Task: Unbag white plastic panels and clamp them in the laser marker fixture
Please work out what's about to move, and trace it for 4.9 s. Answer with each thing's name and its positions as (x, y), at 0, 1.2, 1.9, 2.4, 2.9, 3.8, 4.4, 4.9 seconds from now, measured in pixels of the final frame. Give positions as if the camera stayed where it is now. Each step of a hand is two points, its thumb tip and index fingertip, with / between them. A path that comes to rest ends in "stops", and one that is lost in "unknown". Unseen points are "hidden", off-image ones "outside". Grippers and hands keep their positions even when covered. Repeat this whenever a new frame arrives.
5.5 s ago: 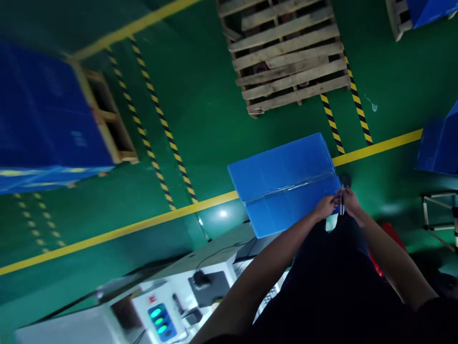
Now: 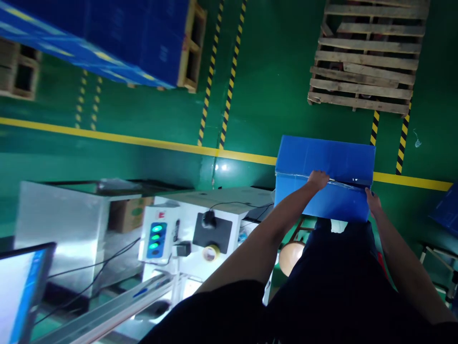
blue corrugated plastic box: (324, 179) (322, 179) (305, 188) (289, 195) (305, 192) hidden hidden hidden
cream utility knife: (331, 181) (277, 163) (249, 172) (267, 179) (312, 188) (294, 218) (255, 324) outside
left hand: (327, 185)/(327, 179) (287, 175)/(285, 169) (232, 181)/(237, 180) (238, 195)/(243, 192) (293, 212)/(297, 209) (283, 268)/(274, 265) unknown

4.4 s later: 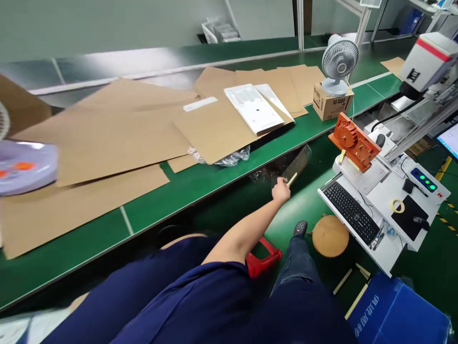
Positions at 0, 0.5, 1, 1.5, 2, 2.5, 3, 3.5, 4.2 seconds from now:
cream utility knife: (319, 220) (280, 151) (280, 151) (280, 151) (280, 151) (280, 151) (280, 151) (280, 151) hidden

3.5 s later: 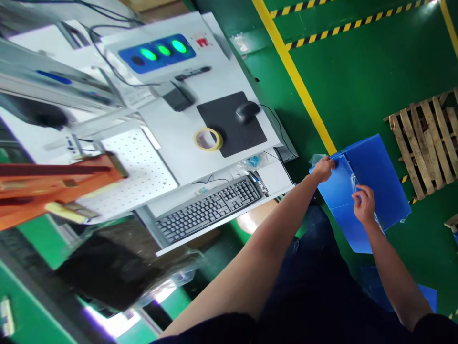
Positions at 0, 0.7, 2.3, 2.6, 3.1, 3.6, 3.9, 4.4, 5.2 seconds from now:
blue corrugated plastic box: (361, 194) (371, 194) (370, 203) (369, 201) (369, 201) (368, 198) (367, 196) (364, 199) (352, 223)
left hand: (328, 169)/(335, 169) (330, 172)/(336, 172) (329, 180)/(333, 178) (332, 178)/(335, 177) (353, 211)/(355, 215) (351, 209)/(354, 213) (344, 217)/(346, 219) (327, 237)/(332, 238) (327, 278)/(324, 279)
right hand: (356, 194)/(353, 197) (370, 209)/(366, 209) (371, 215)/(378, 213) (370, 214)/(370, 214) (371, 217)/(367, 216) (372, 215)/(368, 215) (371, 211)/(373, 208) (366, 212)/(368, 206) (368, 279)/(371, 264)

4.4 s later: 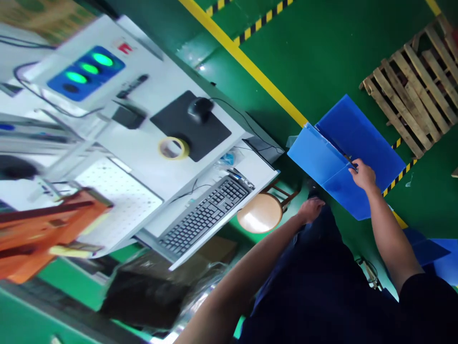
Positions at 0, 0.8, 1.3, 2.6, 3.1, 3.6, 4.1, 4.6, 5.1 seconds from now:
blue corrugated plastic box: (346, 158) (337, 183) hidden (372, 178) (365, 178) (353, 173) (345, 175) (338, 171) (338, 172)
strip of clear packing tape: hidden hidden hidden (374, 211) (368, 209) (365, 201) (361, 200) (352, 190) (352, 192)
left hand: (319, 206)/(325, 206) (326, 241)/(324, 243) (358, 246)/(355, 245) (370, 199)/(368, 202) (362, 191)/(356, 199) unknown
right hand: (350, 170)/(352, 164) (367, 231)/(367, 217) unknown

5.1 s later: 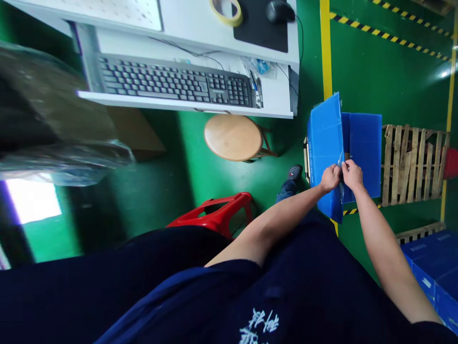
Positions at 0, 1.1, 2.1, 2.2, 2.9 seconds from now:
strip of clear packing tape: (341, 178) (342, 181) (300, 118) (273, 100) hidden
left hand: (338, 166)/(339, 174) (347, 187)/(337, 191) (278, 93)/(282, 100) (272, 87)/(271, 86) (338, 176)/(340, 174)
right hand: (343, 163)/(343, 165) (343, 166)/(347, 174) (352, 169)/(349, 171) (352, 169)/(348, 171) (350, 180)/(350, 177)

